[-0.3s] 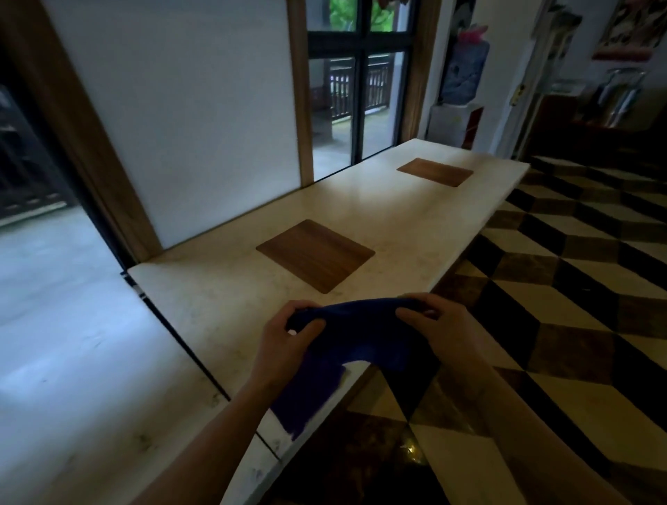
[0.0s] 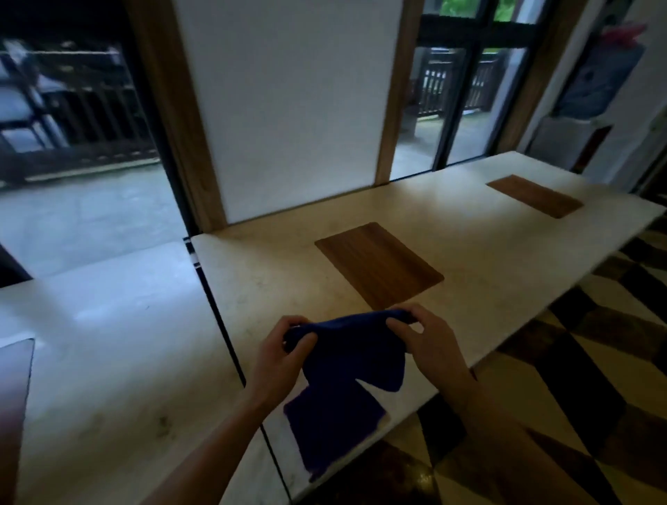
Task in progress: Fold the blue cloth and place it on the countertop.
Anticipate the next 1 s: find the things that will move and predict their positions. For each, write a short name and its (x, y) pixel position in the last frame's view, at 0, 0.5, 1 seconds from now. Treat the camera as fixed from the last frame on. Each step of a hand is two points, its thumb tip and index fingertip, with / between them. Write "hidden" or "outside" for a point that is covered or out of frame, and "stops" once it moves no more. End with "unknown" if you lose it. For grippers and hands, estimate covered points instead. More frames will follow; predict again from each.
blue cloth: (354, 348) (299, 341) (297, 343)
left hand: (307, 331)/(310, 325) (261, 330)/(263, 327) (261, 338)/(256, 331)
right hand: (387, 315)/(383, 309) (316, 303)/(314, 305) (307, 314)/(301, 310)

